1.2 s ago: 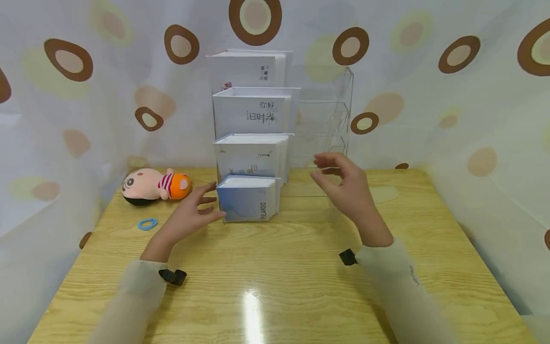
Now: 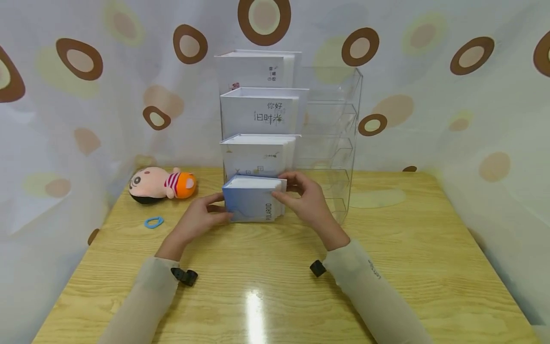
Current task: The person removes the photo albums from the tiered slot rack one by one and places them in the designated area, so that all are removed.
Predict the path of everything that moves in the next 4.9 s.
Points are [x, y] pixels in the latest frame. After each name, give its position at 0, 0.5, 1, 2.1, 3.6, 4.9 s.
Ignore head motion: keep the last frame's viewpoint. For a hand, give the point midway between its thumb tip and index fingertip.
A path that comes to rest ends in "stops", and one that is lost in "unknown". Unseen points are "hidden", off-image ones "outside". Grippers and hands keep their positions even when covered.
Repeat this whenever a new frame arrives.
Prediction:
blue Polaroid photo album: [253, 201] [253, 201] [253, 202] [252, 201] [256, 192] [255, 239]
right hand: [282, 187] [280, 188] [280, 187] [279, 186] [283, 177] [284, 214]

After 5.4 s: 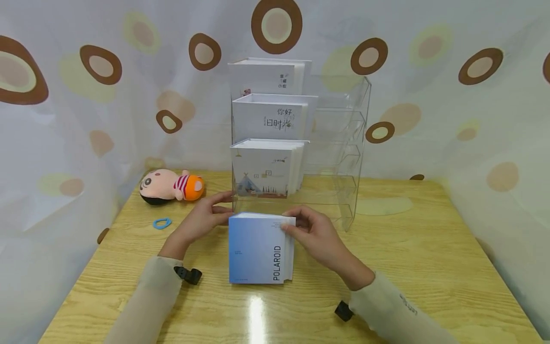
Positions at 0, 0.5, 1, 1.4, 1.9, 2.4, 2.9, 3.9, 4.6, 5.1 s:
blue Polaroid photo album: [260, 249] [256, 260] [252, 268] [249, 267] [245, 273] [243, 276] [239, 279] stops
right hand: [289, 222] [283, 228] [280, 235] [278, 236] [274, 242] [272, 245] [268, 247] [269, 248] [277, 230] [298, 184]

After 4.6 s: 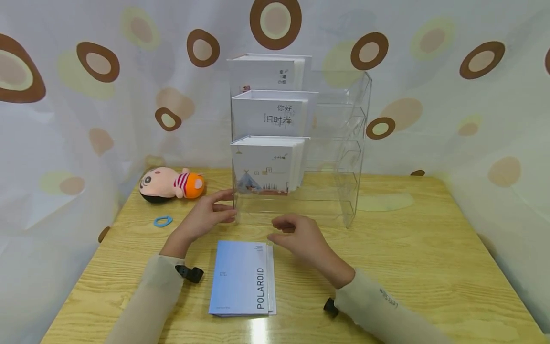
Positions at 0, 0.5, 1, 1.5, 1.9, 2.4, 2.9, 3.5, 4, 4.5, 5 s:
white photo album with tent illustration: [267, 167] [267, 167] [267, 167] [268, 167] [269, 167] [269, 167] [269, 165] [273, 161] [279, 155] [287, 165] [294, 188]
right hand: [277, 228] [298, 181] [312, 149] [296, 143] [291, 144] [291, 144] [292, 141] [296, 135] [305, 130] [313, 135] [320, 156]

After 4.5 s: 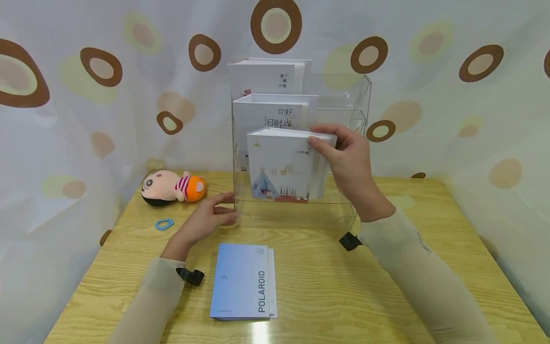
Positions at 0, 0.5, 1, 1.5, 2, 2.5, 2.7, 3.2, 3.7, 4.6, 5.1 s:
white photo album with tent illustration: [288, 167] [294, 191] [305, 223] [311, 250] [312, 266] [310, 274] [308, 278] [309, 281] stops
right hand: [313, 138] [320, 158] [328, 187] [330, 210] [329, 221] [322, 229] [320, 233] [319, 238] stops

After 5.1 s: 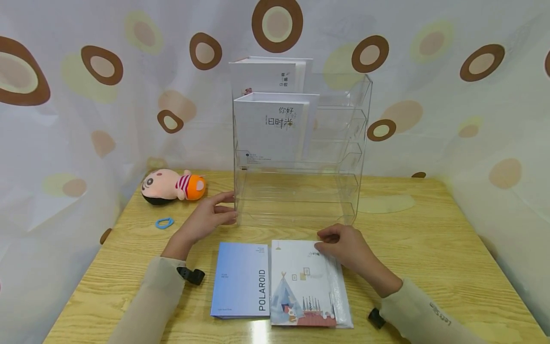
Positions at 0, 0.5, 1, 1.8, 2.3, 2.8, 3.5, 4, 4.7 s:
right hand: [321, 239] [321, 233] [316, 218] [318, 178] [318, 160] [317, 134] [313, 110] [307, 101] [302, 103]

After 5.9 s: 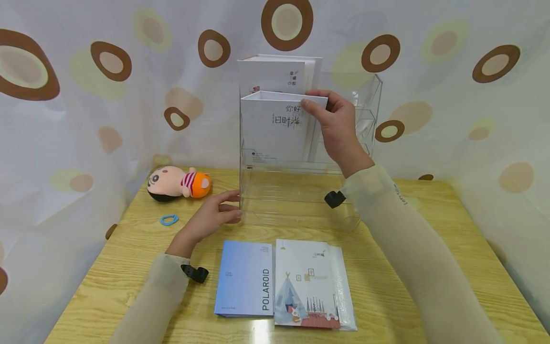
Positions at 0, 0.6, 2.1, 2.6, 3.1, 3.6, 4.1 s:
white photo album with large Chinese title: [280, 129] [280, 128] [281, 127] [282, 125] [283, 124] [285, 122] [293, 117]
right hand: [308, 100] [308, 100] [309, 95] [309, 94] [311, 92] [314, 90] [322, 84]

